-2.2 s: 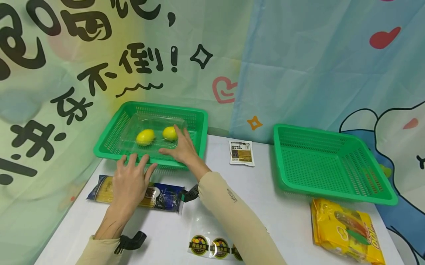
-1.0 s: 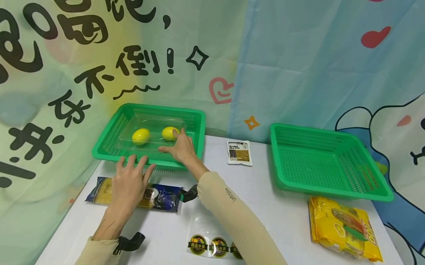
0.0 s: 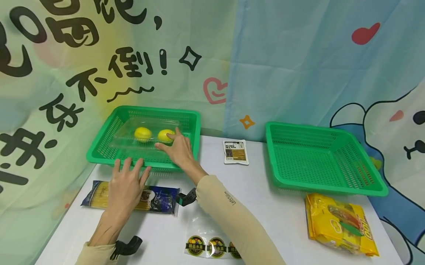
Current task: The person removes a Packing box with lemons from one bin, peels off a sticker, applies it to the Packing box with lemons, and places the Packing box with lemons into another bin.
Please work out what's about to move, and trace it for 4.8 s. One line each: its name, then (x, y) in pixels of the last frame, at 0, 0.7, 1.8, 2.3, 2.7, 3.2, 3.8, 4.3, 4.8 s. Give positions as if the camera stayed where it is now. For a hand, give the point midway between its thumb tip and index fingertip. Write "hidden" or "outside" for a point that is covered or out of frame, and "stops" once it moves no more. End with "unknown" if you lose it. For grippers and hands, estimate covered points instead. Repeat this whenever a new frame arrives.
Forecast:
clear plastic box with two lemons: (147, 134) (149, 132) (147, 125) (149, 125) (153, 124) (159, 124) (166, 124) (173, 127) (181, 131)
right hand: (169, 138) (170, 138) (170, 132) (175, 132) (178, 132) (184, 133) (192, 135) (200, 138) (208, 143)

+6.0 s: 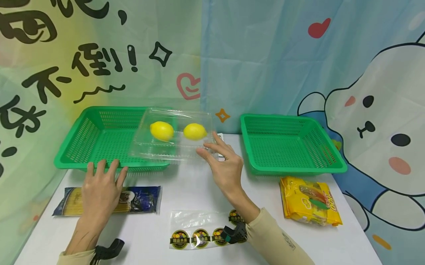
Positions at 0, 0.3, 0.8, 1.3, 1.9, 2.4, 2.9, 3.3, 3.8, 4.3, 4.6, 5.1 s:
clear plastic box with two lemons: (173, 135) (180, 136) (190, 140) (199, 144) (203, 149) (205, 153) (207, 159) (208, 161) (209, 166) (210, 168) (210, 170) (210, 172)
right hand: (206, 148) (211, 149) (221, 154) (229, 159) (235, 164) (238, 169) (239, 174) (240, 176) (240, 179) (241, 182) stops

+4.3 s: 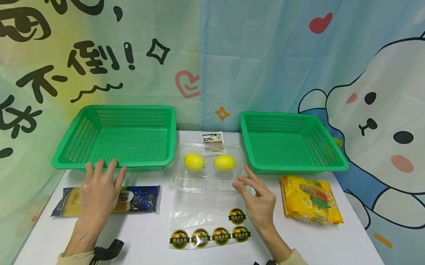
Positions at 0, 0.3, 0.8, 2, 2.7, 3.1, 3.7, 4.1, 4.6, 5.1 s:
left hand: (129, 164) (129, 164) (129, 164) (129, 165) (132, 167) (160, 186) (203, 216) (216, 216) stops
right hand: (241, 181) (241, 182) (240, 183) (242, 185) (244, 188) (251, 192) (255, 199) (253, 202) (250, 207) (243, 213)

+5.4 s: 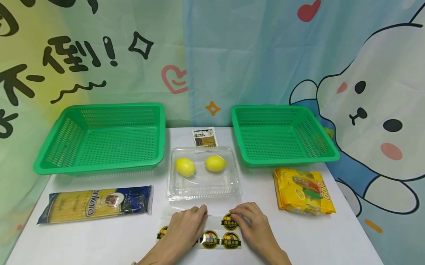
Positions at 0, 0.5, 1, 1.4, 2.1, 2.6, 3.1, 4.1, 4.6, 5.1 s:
round black and gold sticker: (230, 222) (230, 221) (232, 208) (218, 195) (204, 170) stops
left hand: (210, 213) (206, 212) (212, 209) (215, 195) (203, 169) (201, 168) (201, 168) (207, 174) (196, 175) (195, 177)
right hand: (235, 211) (237, 210) (241, 200) (225, 186) (216, 165) (214, 166) (213, 167) (219, 166) (259, 157) (265, 160)

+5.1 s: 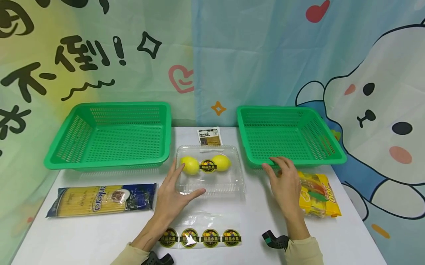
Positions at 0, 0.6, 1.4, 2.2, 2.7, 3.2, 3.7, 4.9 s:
clear plastic box with two lemons: (209, 170) (207, 166) (210, 160) (214, 150) (219, 144) (227, 138) (236, 133) (255, 125)
round black and gold sticker: (208, 166) (205, 163) (209, 156) (212, 145) (219, 139) (226, 133) (235, 128) (254, 120)
left hand: (200, 176) (197, 176) (200, 170) (203, 159) (210, 155) (217, 148) (225, 142) (245, 133)

